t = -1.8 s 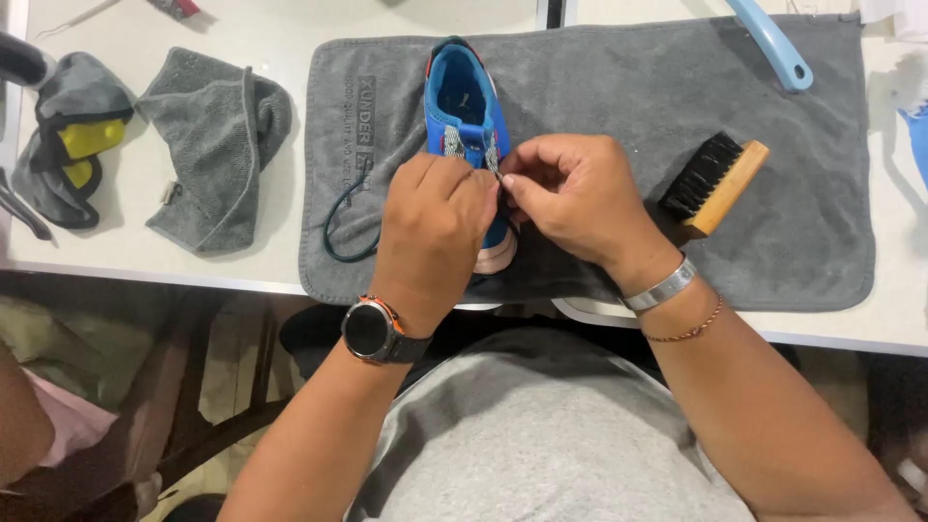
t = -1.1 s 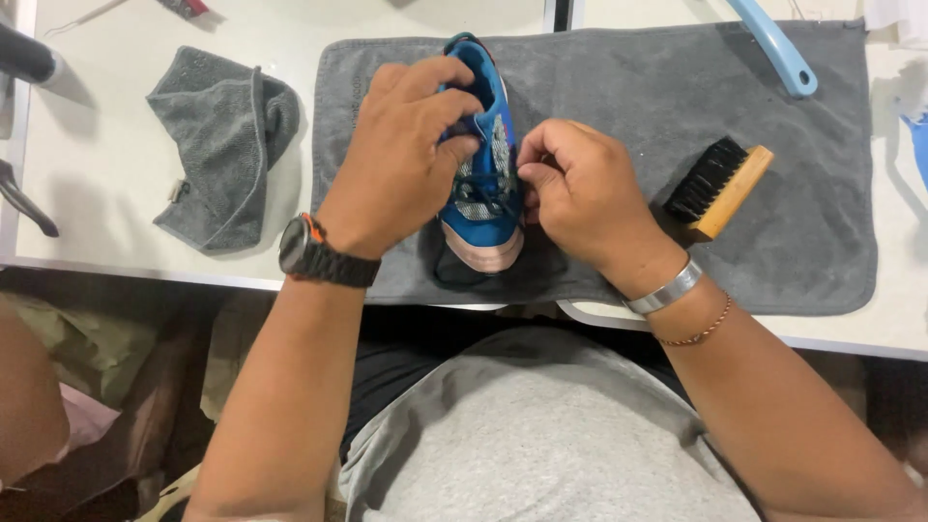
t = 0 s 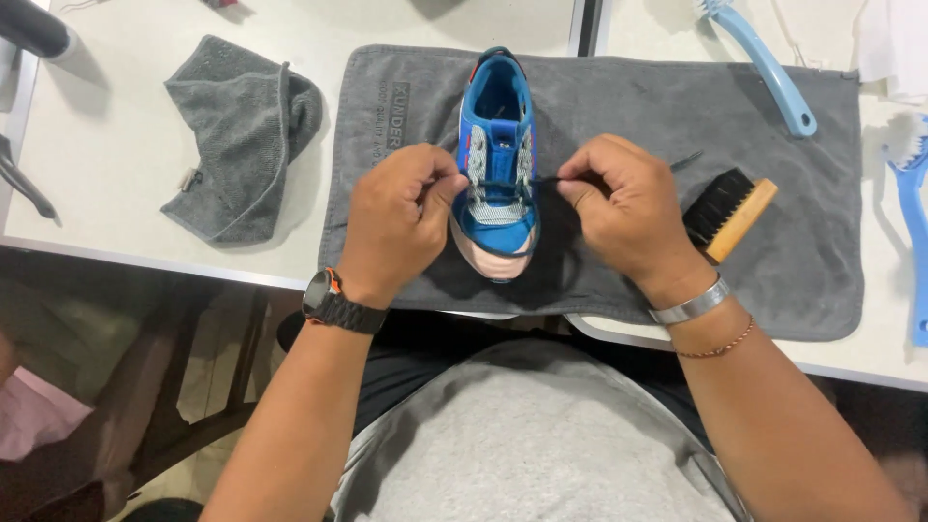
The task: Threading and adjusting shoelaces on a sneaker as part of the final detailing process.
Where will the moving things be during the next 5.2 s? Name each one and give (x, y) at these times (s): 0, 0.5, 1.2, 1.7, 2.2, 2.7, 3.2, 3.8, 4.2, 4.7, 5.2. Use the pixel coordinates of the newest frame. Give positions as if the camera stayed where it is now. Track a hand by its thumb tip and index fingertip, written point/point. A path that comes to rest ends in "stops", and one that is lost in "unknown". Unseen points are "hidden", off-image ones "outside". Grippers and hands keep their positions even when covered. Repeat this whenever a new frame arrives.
blue sneaker with pink toe: (497, 164) (497, 164) (497, 164) (497, 164) (532, 167) (535, 169) (545, 172) (541, 170) stops
dark teal shoelace: (503, 186) (506, 187) (511, 203) (512, 203) (536, 208) (531, 202) (549, 206) (536, 210) (535, 210) (536, 213) (543, 209)
left hand: (467, 174)/(455, 187) (445, 159)/(442, 181) (459, 174)/(465, 192) (459, 167)/(450, 186) (522, 203)/(517, 203) (506, 183)/(505, 188) (529, 208)/(541, 201) (502, 204)/(512, 205) (511, 203)/(520, 205) (509, 211)/(523, 214) (515, 218)/(519, 211)
right hand: (559, 177)/(563, 178) (595, 164)/(598, 163) (548, 188)/(550, 199) (553, 183)/(557, 197) (567, 218)/(565, 217) (541, 229)/(545, 210) (558, 208)/(559, 204) (549, 209)/(545, 203) (545, 212)/(547, 208) (539, 217)/(548, 208) (545, 217)/(587, 200)

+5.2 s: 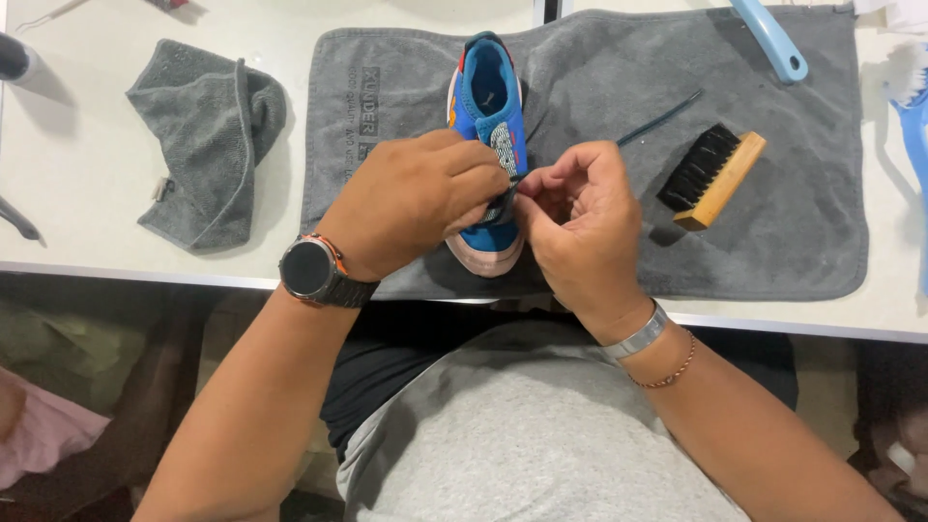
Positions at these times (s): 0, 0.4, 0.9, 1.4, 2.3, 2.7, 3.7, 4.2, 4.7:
dark teal shoelace: (510, 188) (510, 185) (499, 193) (491, 187) (502, 182) (500, 180) (495, 179) (489, 186) (483, 180)
left hand: (485, 200)/(486, 193) (498, 184)/(490, 185) (475, 198)/(489, 188) (473, 199)/(488, 177) (465, 183)/(495, 173) (458, 181)/(484, 169) (460, 173)/(470, 177) (461, 183)/(477, 181) (468, 188)/(482, 179)
right hand: (514, 196)/(552, 175) (511, 194)/(559, 179) (513, 199)/(526, 182) (511, 195)/(514, 179) (546, 170)/(533, 179) (588, 165)/(582, 175) (545, 169)/(541, 147) (513, 189)/(508, 189) (495, 183)/(490, 174)

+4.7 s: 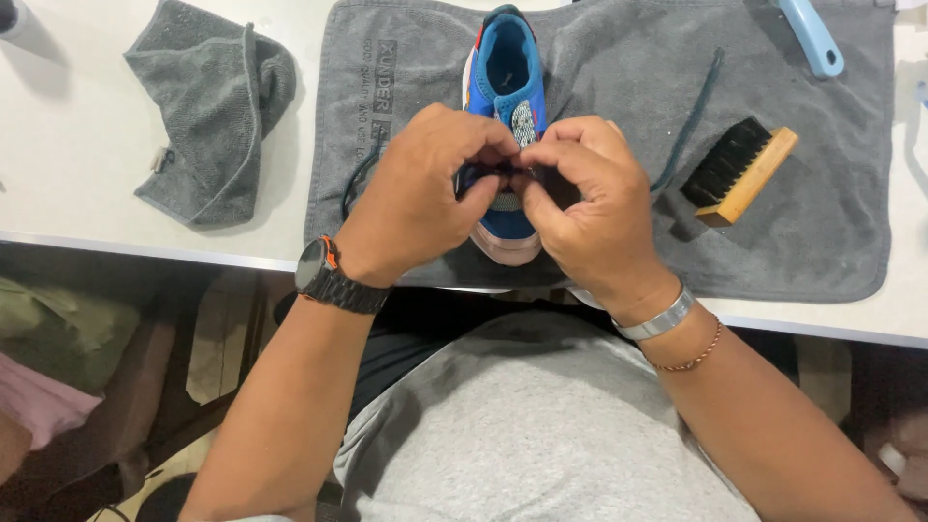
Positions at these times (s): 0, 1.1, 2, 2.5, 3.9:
dark teal shoelace: (510, 168) (519, 175) (507, 168) (515, 168) (532, 162)
left hand: (493, 175)/(510, 167) (484, 174)/(493, 182) (450, 151)/(454, 167) (452, 159)/(455, 172) (503, 157)/(501, 167)
right hand: (522, 172)/(518, 162) (537, 179)/(521, 166) (532, 171)/(525, 155) (579, 143)/(565, 147) (581, 138)/(577, 140)

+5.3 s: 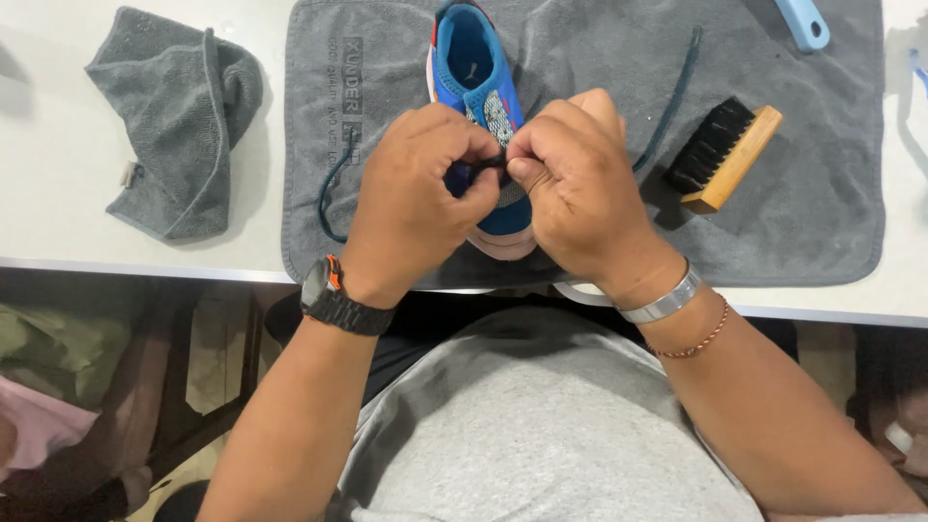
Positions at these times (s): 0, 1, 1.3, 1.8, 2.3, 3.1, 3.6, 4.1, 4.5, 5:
dark teal shoelace: (500, 164) (503, 165) (516, 171) (516, 162) (505, 161) (521, 162) (509, 158) (492, 166) (494, 164) (502, 164)
left hand: (487, 168)/(488, 168) (485, 170)/(492, 165) (495, 161)/(483, 170) (497, 147)/(487, 162) (492, 161)/(498, 160) (498, 169)/(496, 181) (480, 158)/(488, 134) (419, 179)/(440, 175) (418, 169)/(433, 175) (461, 169)/(475, 129)
right hand: (516, 157)/(519, 176) (514, 168)/(510, 183) (522, 179)/(544, 154) (521, 178)/(539, 166) (523, 157)/(518, 174) (549, 142)/(541, 153) (525, 118)/(554, 148) (553, 147)/(562, 158) (557, 142)/(569, 154) (550, 150)/(553, 150)

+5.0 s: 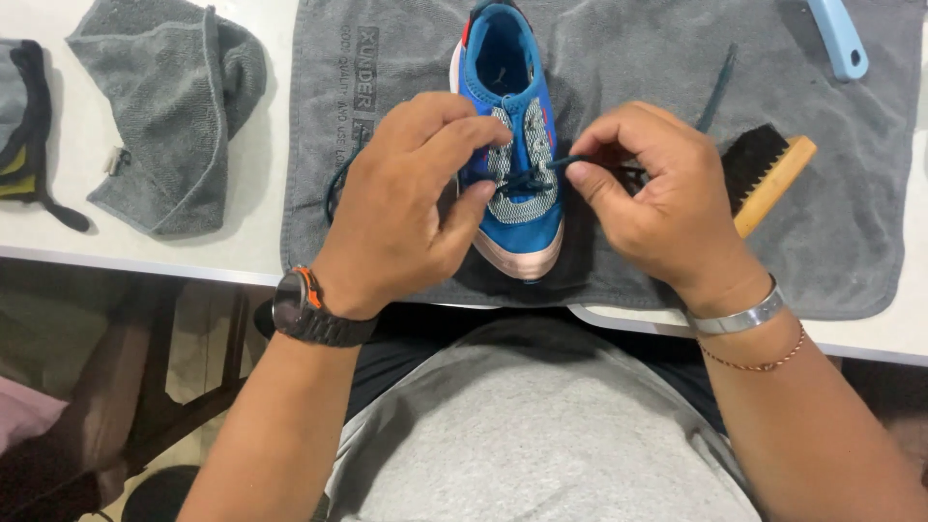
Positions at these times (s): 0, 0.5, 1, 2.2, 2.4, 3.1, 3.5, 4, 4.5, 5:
blue sneaker with pink toe: (510, 141) (507, 142) (502, 143) (506, 152) stops
dark teal shoelace: (523, 178) (510, 181) (510, 181) (521, 194) (524, 195) (519, 200) (526, 197) (523, 203) (514, 206) (525, 199)
left hand: (483, 183)/(501, 141) (482, 156)/(505, 92) (486, 156)/(461, 152) (521, 170)/(462, 173) (490, 189)/(480, 184) (496, 192)/(476, 178) (507, 186)/(497, 131) (511, 209)/(503, 204) (495, 212)/(501, 222) (498, 208)/(513, 218)
right hand: (574, 166)/(578, 166) (559, 138)/(520, 77) (574, 110)/(542, 83) (542, 194)/(547, 200) (544, 195)/(548, 195) (523, 202)/(537, 204) (531, 204)/(542, 210) (531, 202)/(542, 209) (526, 201)/(527, 203) (532, 200)/(536, 222)

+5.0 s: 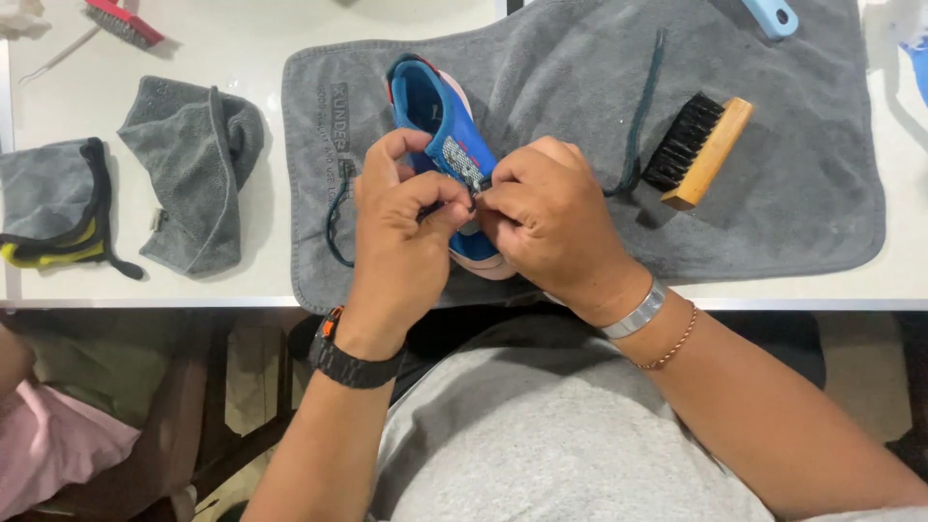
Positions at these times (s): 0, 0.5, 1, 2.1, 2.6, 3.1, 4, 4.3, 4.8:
dark teal shoelace: (477, 197) (471, 214) (476, 205) (484, 213) (491, 214) (493, 217) (474, 206) (470, 202) (463, 193)
left hand: (459, 210)/(471, 216) (464, 233)/(457, 234) (444, 197)/(449, 192) (469, 227)/(467, 171) (480, 222)/(464, 167) (490, 226)/(461, 173) (414, 214)/(430, 180) (418, 199)/(422, 200) (284, 145)/(296, 162)
right hand: (486, 198)/(491, 217) (487, 198)/(479, 212) (504, 211)/(498, 231) (490, 229)/(518, 256) (517, 280)/(521, 268) (512, 241)/(524, 242) (538, 165)/(502, 159) (494, 204)/(471, 187) (500, 197)/(475, 188)

